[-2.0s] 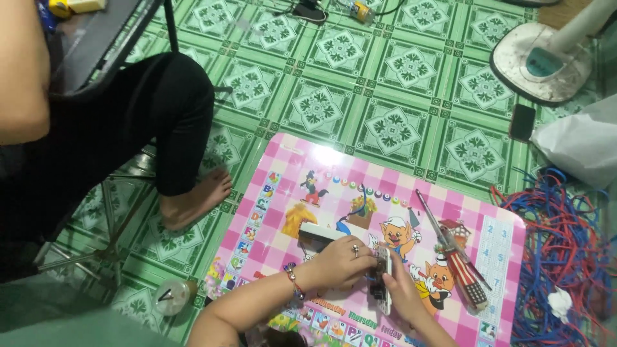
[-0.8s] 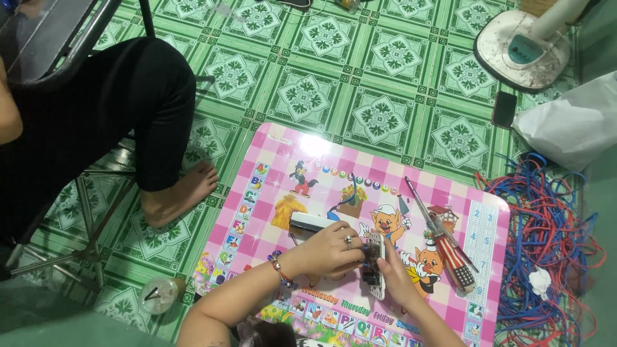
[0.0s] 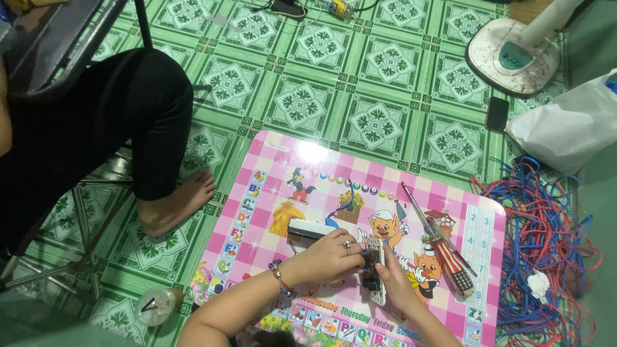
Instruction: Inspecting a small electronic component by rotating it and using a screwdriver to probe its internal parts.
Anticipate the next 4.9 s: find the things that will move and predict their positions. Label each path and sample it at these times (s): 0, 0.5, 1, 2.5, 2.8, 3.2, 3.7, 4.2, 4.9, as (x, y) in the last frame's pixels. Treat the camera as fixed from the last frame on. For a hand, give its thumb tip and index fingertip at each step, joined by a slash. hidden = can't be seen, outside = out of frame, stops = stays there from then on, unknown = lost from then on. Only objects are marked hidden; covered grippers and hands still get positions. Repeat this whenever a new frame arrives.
right hand: (377, 263)/(378, 239) (377, 263)/(374, 238) (377, 262)/(374, 237) (380, 261)/(380, 242) (381, 263)/(377, 240) (381, 260)/(392, 240) (379, 260)/(389, 239) (380, 260)/(379, 239) (380, 259)/(391, 239)

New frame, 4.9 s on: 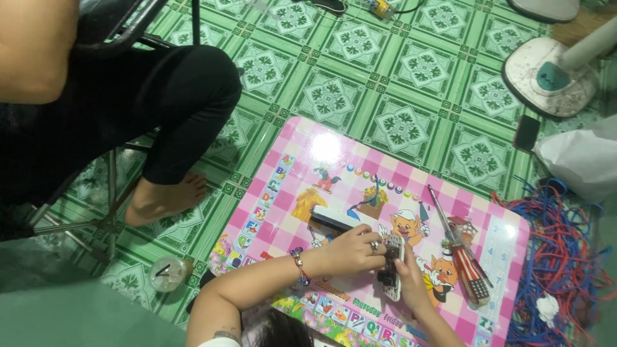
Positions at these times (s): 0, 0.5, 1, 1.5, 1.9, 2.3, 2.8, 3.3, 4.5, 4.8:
left hand: (384, 261)/(377, 262) (386, 263)/(376, 260) (382, 259)/(375, 260) (387, 261)/(376, 260) (387, 259)/(375, 259) (384, 260)/(375, 259) (386, 265)/(379, 263) (385, 267)/(376, 263) (387, 266)/(381, 260) (385, 264)/(388, 253)
right hand: (396, 258)/(406, 242) (398, 257)/(403, 238) (396, 256)/(396, 232) (396, 257)/(398, 234) (397, 257)/(398, 235) (395, 257)/(400, 236) (395, 260)/(398, 238) stops

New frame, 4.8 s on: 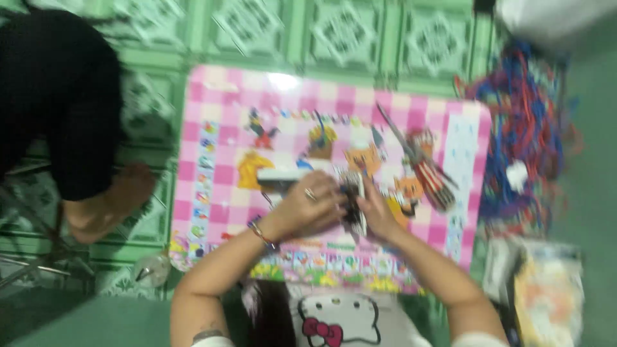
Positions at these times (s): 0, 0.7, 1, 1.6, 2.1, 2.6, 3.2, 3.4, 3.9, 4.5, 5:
white and black electrical socket module: (353, 201) (350, 207) (351, 209) (355, 209) (350, 211) stops
left hand: (345, 212)/(345, 199) (334, 199)/(330, 196) (336, 196)/(331, 196) (367, 252)/(374, 206) (364, 242)/(361, 190) (358, 248)/(358, 189) (358, 248)/(360, 188) (358, 249)/(358, 190) (359, 245)/(362, 188) (359, 246)/(354, 185) (360, 244)/(348, 181)
right hand: (358, 198)/(355, 172) (356, 203)/(347, 176) (351, 205)/(344, 183) (359, 193)/(346, 173) (356, 199)/(344, 176) (349, 209)/(349, 182) (370, 185)/(365, 168) (392, 133)/(388, 129) (379, 134)/(376, 134) (356, 203)/(348, 200) (351, 196)/(345, 195)

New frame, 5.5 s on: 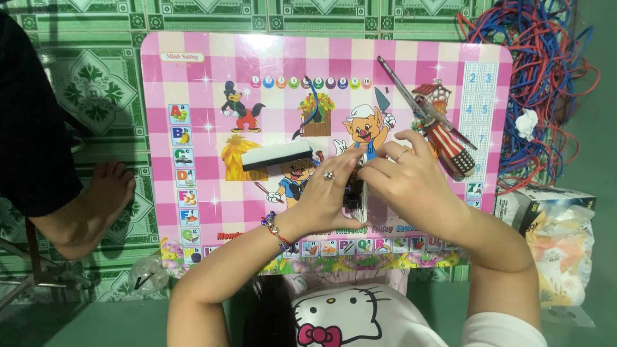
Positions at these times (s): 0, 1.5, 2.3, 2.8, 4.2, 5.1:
right hand: (367, 173)/(367, 176) (362, 173)/(360, 174) (356, 176)/(356, 170) (362, 174)/(361, 172) (385, 188)/(376, 188) (370, 190)/(363, 197)

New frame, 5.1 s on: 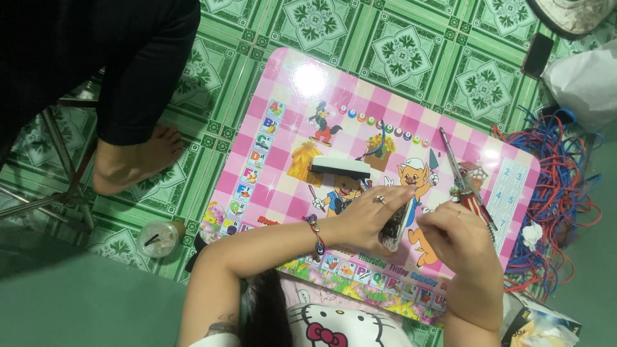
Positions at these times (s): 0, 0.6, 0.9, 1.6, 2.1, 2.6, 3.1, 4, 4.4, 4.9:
white and black electrical socket module: (397, 222) (397, 222) (401, 220) (398, 219) (396, 220) (395, 221) (397, 219) (400, 212) (401, 207) (399, 206)
left hand: (398, 256)/(415, 191) (396, 258)/(415, 191) (400, 263)/(417, 191) (398, 256)/(412, 190) (395, 254)/(410, 193) (396, 252)/(409, 192) (396, 253)/(405, 192) (398, 245)/(401, 184) (397, 243)/(401, 183) (402, 240)/(400, 183)
right hand: (421, 219)/(416, 221) (424, 219)/(419, 219) (422, 216)/(416, 215) (420, 200)/(412, 195) (405, 205)/(405, 203) (404, 204)/(400, 203) (404, 198)/(398, 186) (409, 191)/(406, 189) stops

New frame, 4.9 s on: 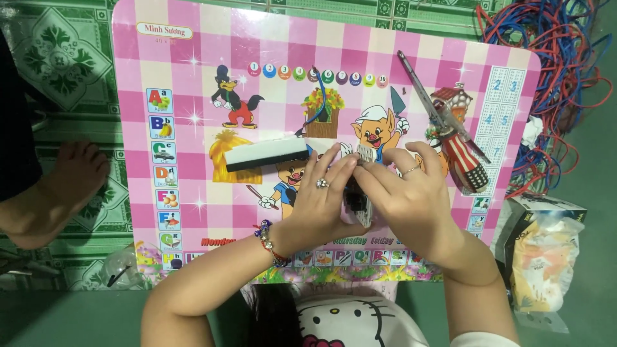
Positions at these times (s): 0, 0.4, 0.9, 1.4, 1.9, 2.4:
right hand: (364, 169)/(359, 172) (361, 171)/(358, 173) (372, 174)/(368, 177) (374, 173)/(369, 174) (392, 160)/(383, 159) (413, 166)/(399, 167)

